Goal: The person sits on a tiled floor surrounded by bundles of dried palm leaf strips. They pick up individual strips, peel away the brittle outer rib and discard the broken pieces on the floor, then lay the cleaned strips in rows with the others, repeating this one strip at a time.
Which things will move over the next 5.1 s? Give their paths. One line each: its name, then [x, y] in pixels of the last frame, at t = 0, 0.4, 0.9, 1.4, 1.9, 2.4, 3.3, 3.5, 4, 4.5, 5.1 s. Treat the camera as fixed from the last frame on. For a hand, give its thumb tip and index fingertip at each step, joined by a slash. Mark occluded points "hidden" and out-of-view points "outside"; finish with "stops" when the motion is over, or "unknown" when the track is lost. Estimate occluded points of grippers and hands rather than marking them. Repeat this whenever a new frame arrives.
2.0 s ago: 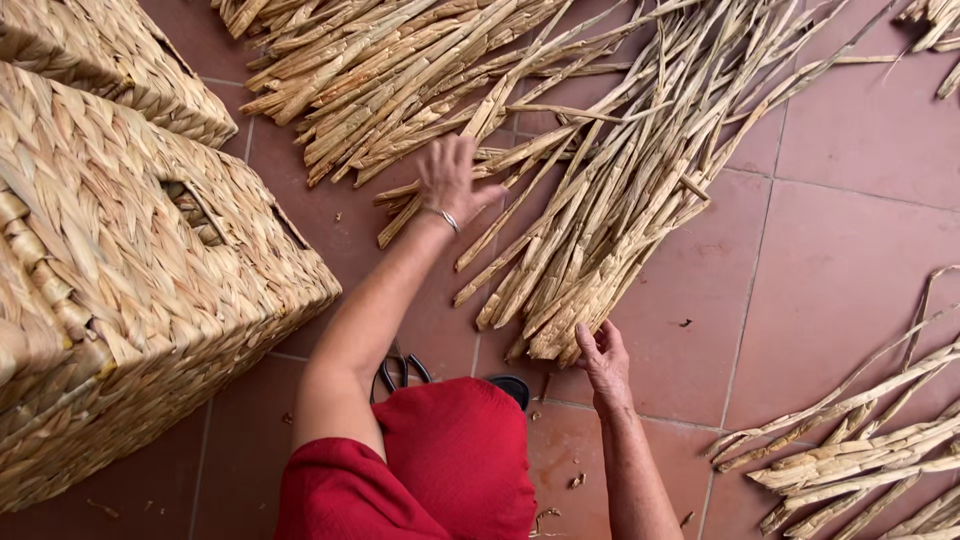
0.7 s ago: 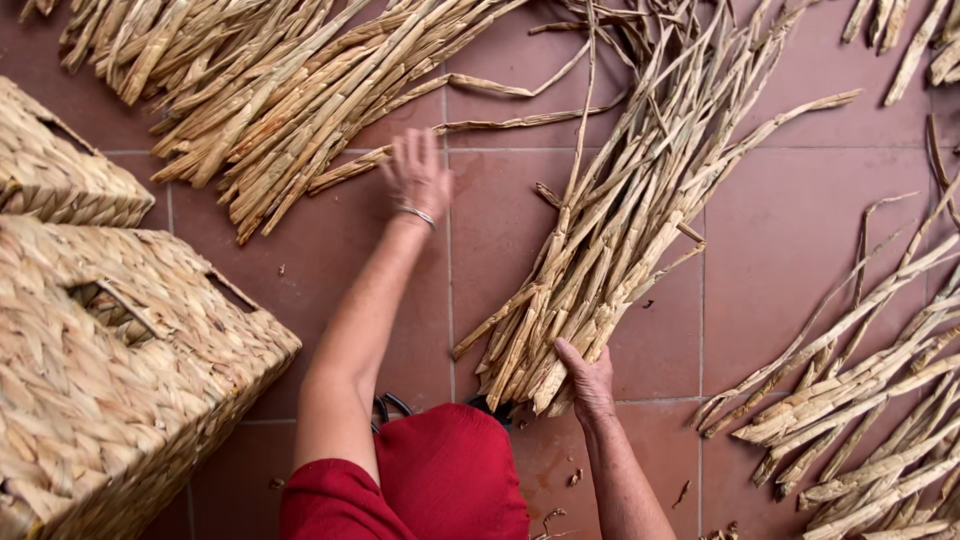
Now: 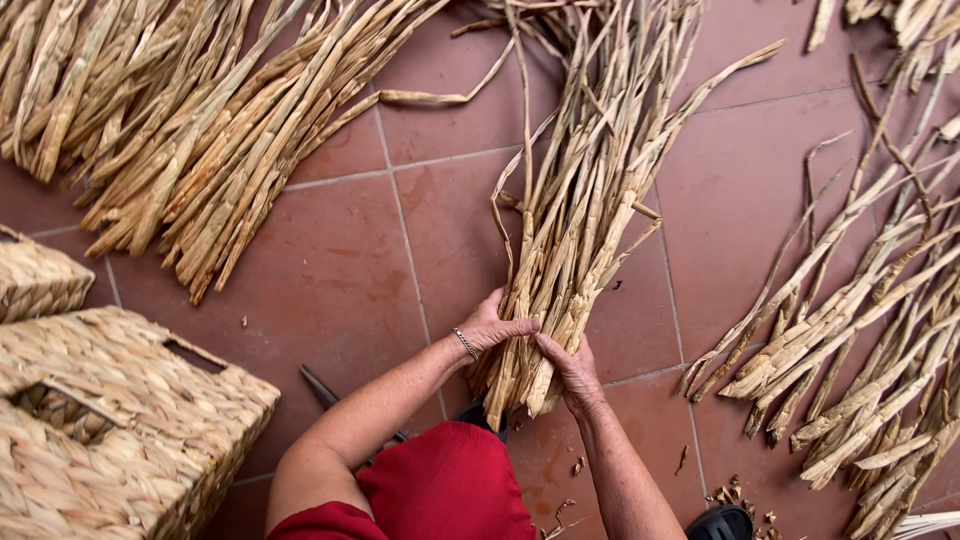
large bundle of dried strips: [582, 218] [575, 231] [862, 116] [698, 215] [681, 259] [662, 251] [678, 233] [660, 232] [640, 220] [645, 233] [645, 233]
bent dried strip: hidden hidden hidden [767, 289] [767, 289] [767, 289] [767, 289] [767, 289] [767, 289] [686, 215] outside
left hand: [536, 327]/[519, 287] [521, 341]/[526, 304] [804, 203]/[815, 17] [589, 294]/[613, 226] [658, 285]/[629, 239] [573, 269]/[519, 235] [583, 245]/[566, 213] [549, 240]/[526, 210] [514, 220]/[499, 202] [532, 176]/[570, 147] [541, 60]/[541, 44]
right hand: [545, 337]/[557, 320] [519, 353]/[516, 330] [721, 189]/[671, 135] [612, 278]/[575, 258] [630, 298]/[614, 300] [673, 307]/[650, 311] [682, 290]/[696, 275] [690, 311]/[707, 299] [706, 306]/[674, 328] [697, 324]/[695, 322] [690, 323]/[693, 324]

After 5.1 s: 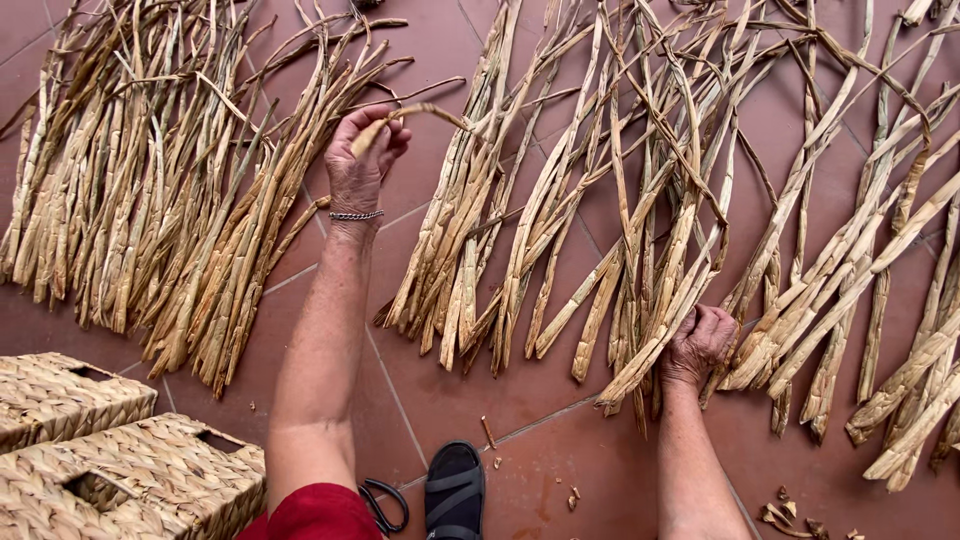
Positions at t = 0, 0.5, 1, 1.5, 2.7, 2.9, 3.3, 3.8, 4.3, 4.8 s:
bent dried strip: [398, 116] [351, 87] [602, 335] [702, 373] [676, 317] [667, 315] [650, 298] [647, 283] [653, 297] hidden
thin dried strip: hidden hidden hidden hidden [715, 309] [718, 305] [719, 303] [738, 287] stops
left hand: [382, 121]/[382, 109] [353, 99]/[353, 75] [562, 361]/[566, 332] [610, 445]/[615, 443] [601, 363]/[588, 343] [614, 363]/[610, 366] [599, 350]/[604, 345] [600, 343]/[604, 335] [616, 355]/[594, 328] [625, 349]/[623, 359]
right hand: [691, 306]/[697, 306] [702, 300]/[699, 294] [613, 291]/[571, 293] [752, 264]/[724, 265] [697, 289]/[696, 287] [681, 286]/[676, 295] [729, 282]/[732, 293] [648, 311]/[650, 316] [649, 374]/[659, 373] [627, 334]/[634, 351]

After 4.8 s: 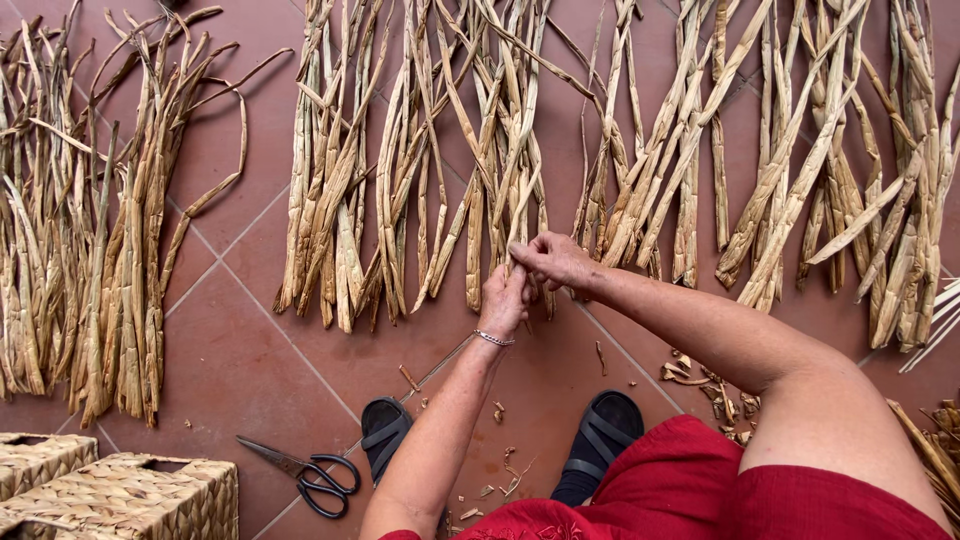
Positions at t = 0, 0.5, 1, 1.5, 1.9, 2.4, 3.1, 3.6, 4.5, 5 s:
pale dried strip: [535, 210] [538, 187] [552, 192] [550, 180] [550, 180] [550, 180] hidden hidden hidden hidden
left hand: [522, 263]/[527, 273] [542, 267]/[538, 279] [522, 262]/[499, 248] [521, 268]/[497, 244] [450, 231]/[435, 210] [493, 258]/[481, 250] [422, 248]/[382, 221] [388, 235]/[392, 219] [325, 263]/[310, 245] [362, 228]/[326, 214]
right hand: [516, 247]/[532, 262] [525, 220]/[520, 234] [553, 232]/[560, 209] [508, 237]/[514, 243] [537, 237]/[542, 239] [538, 245]/[521, 229] [573, 208]/[544, 181] [559, 247]/[522, 222] [563, 235]/[522, 219] [588, 252]/[548, 223]

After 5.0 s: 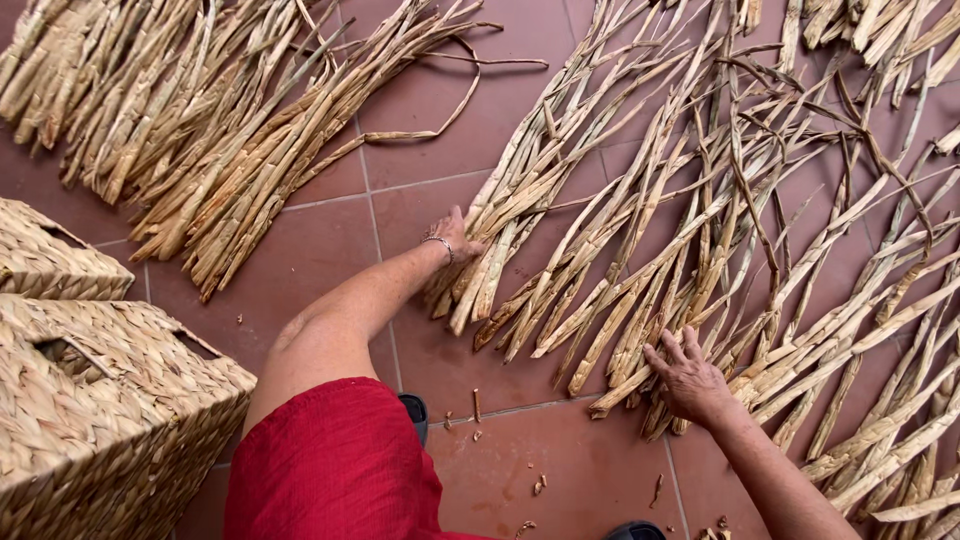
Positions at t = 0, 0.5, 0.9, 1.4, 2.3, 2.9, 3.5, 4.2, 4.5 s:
smaller bundle of dried strips: [285, 158] [285, 158] [285, 158] [285, 158] [339, 133] [318, 107] [362, 149] [369, 63] [362, 137]
left hand: [488, 249]/[460, 215] [469, 223]/[455, 199] [433, 198]/[420, 147] [291, 229]/[222, 146] [374, 228]/[310, 173] [364, 159]/[361, 151] [404, 218]/[407, 216] [404, 135]/[426, 126] [379, 197]/[373, 183]
right hand: [667, 393]/[645, 345] [695, 392]/[660, 350] [570, 366]/[567, 357] [528, 380]/[538, 398] [533, 380]/[541, 396] [525, 370]/[532, 386] [519, 369]/[528, 386] [517, 376]/[526, 392] [518, 379]/[526, 393]

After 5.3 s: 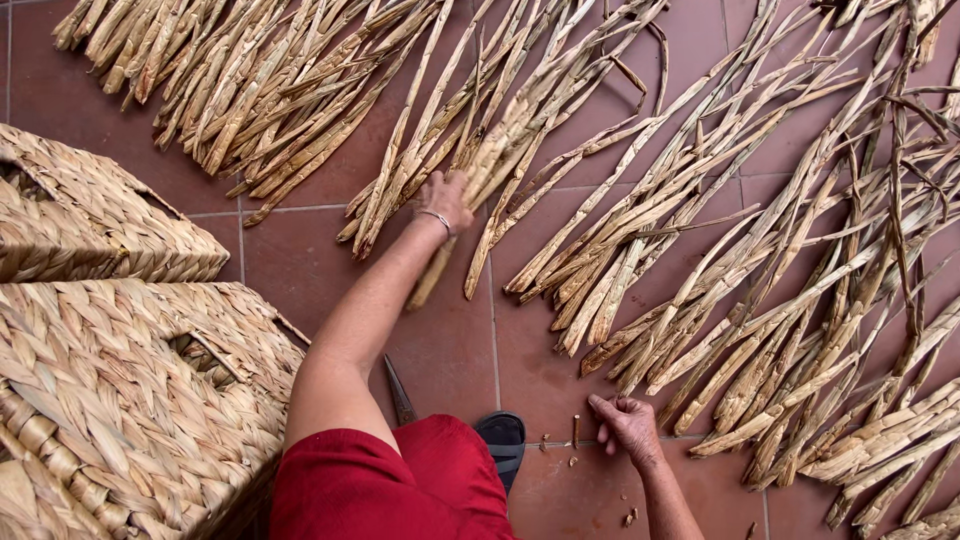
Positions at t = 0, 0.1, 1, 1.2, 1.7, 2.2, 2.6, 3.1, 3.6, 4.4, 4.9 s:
smaller bundle of dried strips: [480, 143] [467, 145] [458, 153] stops
long crooked dried strip: [562, 162] [562, 162] [562, 162] [562, 162] [586, 156] [579, 162] [572, 162] [572, 162] [572, 162] [582, 154] [579, 169]
left hand: [468, 211]/[463, 181] [454, 188]/[443, 175] [465, 258]/[457, 258] [452, 290]/[444, 278] [513, 195]/[516, 194] [511, 226]/[512, 220] [600, 15]/outside [485, 246]/[467, 233] [481, 240]/[474, 235] [519, 221]/[505, 193] [534, 229]/[529, 203]

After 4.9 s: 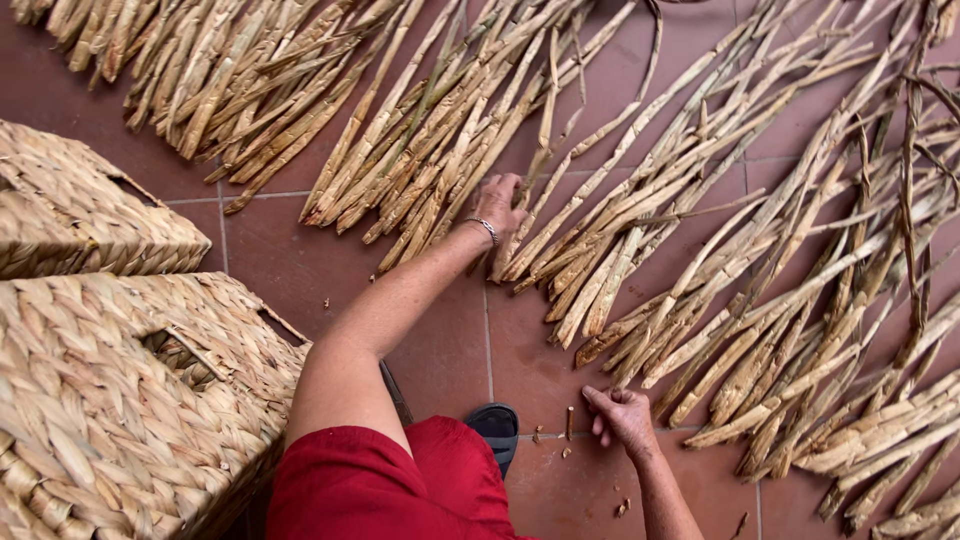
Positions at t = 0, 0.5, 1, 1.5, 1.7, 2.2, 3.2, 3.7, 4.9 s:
smaller bundle of dried strips: [450, 127] [452, 114] [501, 121] stops
pair of dried strips: [382, 98] [382, 98] [382, 98] [419, 59] [390, 46] [385, 81] stops
few pale dried strips: hidden hidden hidden hidden hidden hidden [782, 407] [832, 407] hidden
left hand: [530, 213]/[525, 186] [467, 201]/[439, 132] [419, 126]/[394, 98] [389, 143]/[400, 121] [389, 118]/[382, 105] [426, 154]/[417, 115] [570, 357]/[617, 341] [566, 325]/[593, 303] [651, 336]/[642, 314]
right hand: [588, 391]/[592, 408] [590, 386]/[595, 404] [592, 382]/[598, 402] [594, 383]/[600, 403] [593, 385]/[599, 403] [592, 386]/[596, 405] [766, 415]/[783, 421] [824, 436]/[825, 417] [686, 357]/[684, 363]

